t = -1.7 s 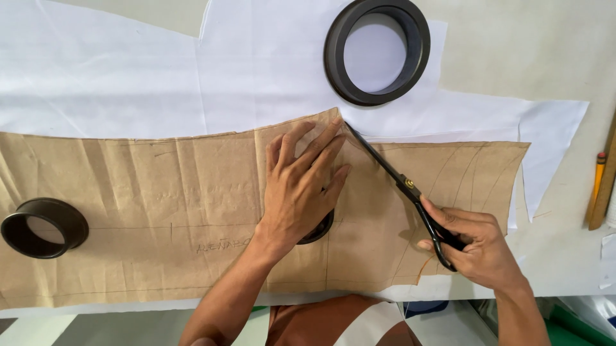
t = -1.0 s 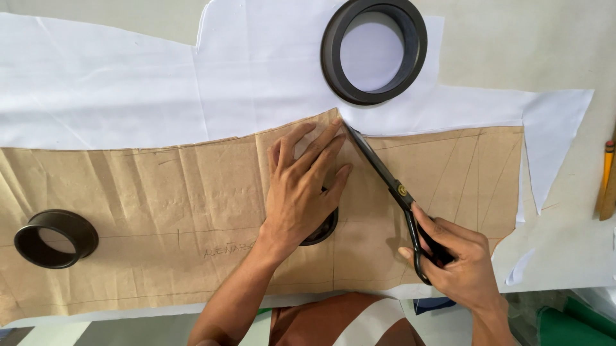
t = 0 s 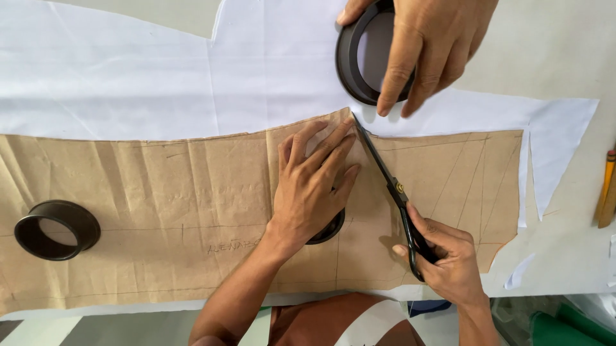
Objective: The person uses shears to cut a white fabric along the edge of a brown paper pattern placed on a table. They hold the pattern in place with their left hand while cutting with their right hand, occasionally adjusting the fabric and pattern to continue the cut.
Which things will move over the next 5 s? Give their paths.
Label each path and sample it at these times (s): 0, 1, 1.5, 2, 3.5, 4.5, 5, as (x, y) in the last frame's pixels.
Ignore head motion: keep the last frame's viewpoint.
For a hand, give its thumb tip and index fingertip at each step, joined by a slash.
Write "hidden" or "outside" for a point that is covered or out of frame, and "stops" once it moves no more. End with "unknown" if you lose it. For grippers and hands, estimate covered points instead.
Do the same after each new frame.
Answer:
black tailor's shears: (398, 191) (402, 181) (397, 174) (419, 168) (462, 64) (461, 62) (459, 68)
left hand: (354, 160)/(354, 138) (355, 170)/(352, 141) (354, 170)/(351, 142) (359, 170)/(356, 146) (364, 176)/(352, 154) stops
right hand: (396, 246)/(409, 205) (415, 236)/(420, 196) (409, 228)/(410, 191) (459, 205)/(442, 174) (538, 86)/(484, 55) (546, 88)/(491, 50) (537, 89)/(481, 57)

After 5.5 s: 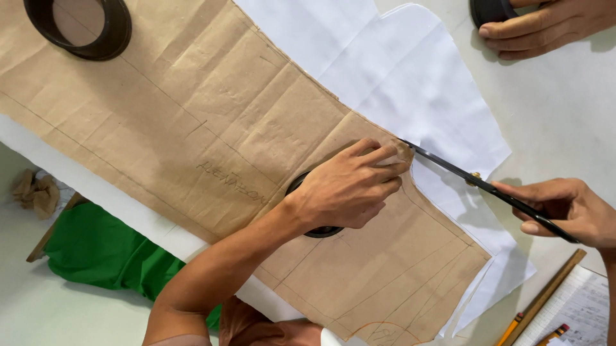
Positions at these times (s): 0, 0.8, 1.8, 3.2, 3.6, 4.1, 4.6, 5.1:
black tailor's shears: (478, 183) (489, 181) (468, 177) (441, 163) (434, 160) (421, 156) (414, 155) (406, 148)
left hand: (382, 196)/(386, 184) (380, 193)/(381, 186) (380, 192)/(383, 186) (337, 151)/(344, 133) (336, 150)/(341, 131) (335, 148)/(326, 135) (328, 145)/(321, 137) (326, 142)/(320, 136)
right hand: (520, 230)/(496, 185) (536, 229)/(504, 182) (509, 227)/(483, 179) (479, 215)/(458, 167) (468, 210)/(449, 164) (453, 208)/(436, 157) (443, 206)/(430, 158) (436, 203)/(421, 151)

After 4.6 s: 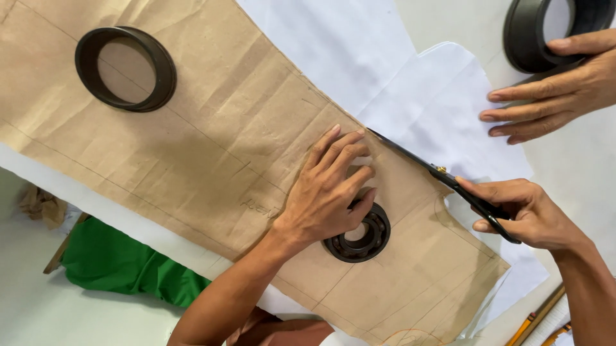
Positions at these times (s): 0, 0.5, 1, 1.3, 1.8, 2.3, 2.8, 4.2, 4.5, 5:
black tailor's shears: (443, 177) (437, 174) (426, 168) (421, 164) (407, 158) (391, 148) (382, 147) (348, 117) (335, 106) (331, 103)
left hand: (373, 184)/(366, 177) (370, 181)/(365, 177) (368, 183)/(369, 185) (314, 139)/(311, 109) (309, 145)/(308, 104) (307, 143)/(306, 103) (303, 144)/(301, 101) (278, 134)/(284, 110) (241, 111)/(253, 59) (226, 83)/(207, 8)
right hand: (474, 228)/(459, 180) (470, 228)/(452, 176) (454, 220)/(443, 174) (448, 220)/(436, 167) (433, 212)/(424, 162) (416, 204)/(408, 153) (403, 206)/(398, 152) (370, 175)/(365, 124) (356, 166)/(353, 112) (349, 163)/(346, 112)

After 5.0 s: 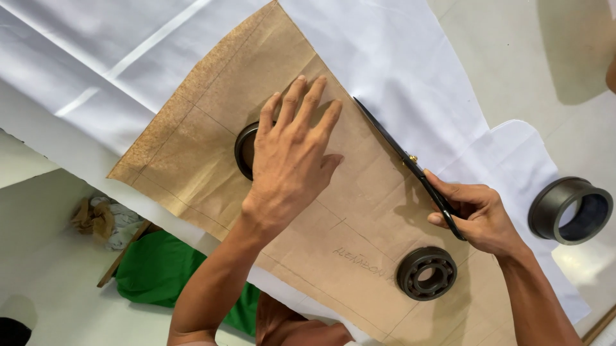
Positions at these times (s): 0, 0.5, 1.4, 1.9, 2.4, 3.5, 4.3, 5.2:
black tailor's shears: (411, 165) (401, 152) (398, 147) (385, 132) (383, 130) outside (376, 265) outside
left hand: (336, 157)/(335, 106) (330, 145)/(325, 91) (329, 141)/(320, 94) (326, 138)/(320, 93) (322, 139)/(317, 102) outside (128, 192)/(109, 191) (216, 312)/(247, 288)
right hand: (429, 218)/(426, 175) (421, 207)/(416, 158) (416, 203)/(413, 159) (403, 189)/(400, 141) (401, 187)/(397, 140) outside (342, 304)/(381, 265) outside/(244, 326)

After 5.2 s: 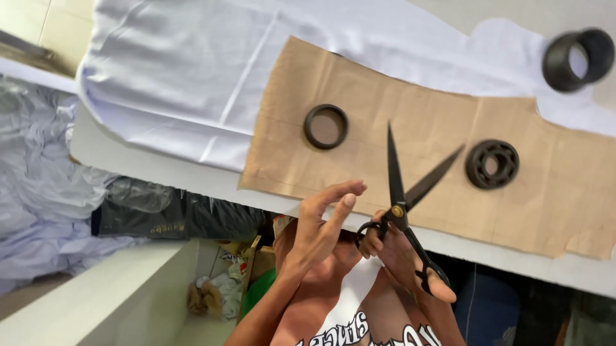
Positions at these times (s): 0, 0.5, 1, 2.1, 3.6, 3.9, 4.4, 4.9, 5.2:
black tailor's shears: (398, 211) (481, 245) (568, 291) outside outside outside hidden hidden hidden
wooden ruler: outside outside outside outside outside outside (457, 243) (342, 158) (300, 139)
yellow pencil: hidden outside outside outside outside outside (460, 251) (417, 242) (402, 222)
left hand: (353, 195)/(363, 184) (484, 239)/(478, 212) (605, 288)/(592, 270) outside outside outside (480, 281)/(462, 273) (341, 219)/(335, 211) (298, 191)/(284, 185)
right hand: (427, 271)/(373, 223) (444, 276)/(465, 247) (520, 318)/(543, 284) outside outside outside (461, 291)/(465, 279) (434, 265)/(429, 251) (417, 247)/(413, 235)

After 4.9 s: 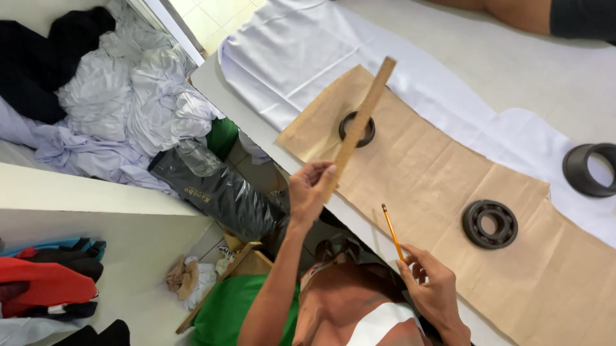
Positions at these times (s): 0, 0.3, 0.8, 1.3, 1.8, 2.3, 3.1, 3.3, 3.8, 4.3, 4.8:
wooden ruler: (359, 128) (335, 108) (324, 102) (323, 108) (320, 101) (320, 102) (320, 102) (317, 94) (320, 104) (329, 82) (518, 235)
yellow pencil: (394, 237) (386, 209) (277, 136) (247, 92) (251, 96) (253, 100) (256, 103) (255, 106) (268, 118) (272, 114) (465, 248)
left hand: (337, 171)/(335, 165) (316, 137)/(309, 137) (288, 139)/(300, 148) (254, 96)/(264, 104) (259, 102)/(267, 108) (263, 105)/(268, 112) (268, 109)/(271, 113) (267, 113)/(269, 116) (279, 127)/(282, 128) (273, 109)/(291, 118) (470, 263)/(477, 270)
right hand: (400, 263)/(400, 246) (390, 234)/(391, 220) (275, 164)/(281, 155) (316, 138)/(333, 112) (302, 124)/(328, 105) (302, 125)/(327, 107) (303, 125)/(327, 107) (296, 116)/(324, 100) (291, 134)/(304, 143) (306, 130)/(307, 141) (475, 282)/(466, 269)

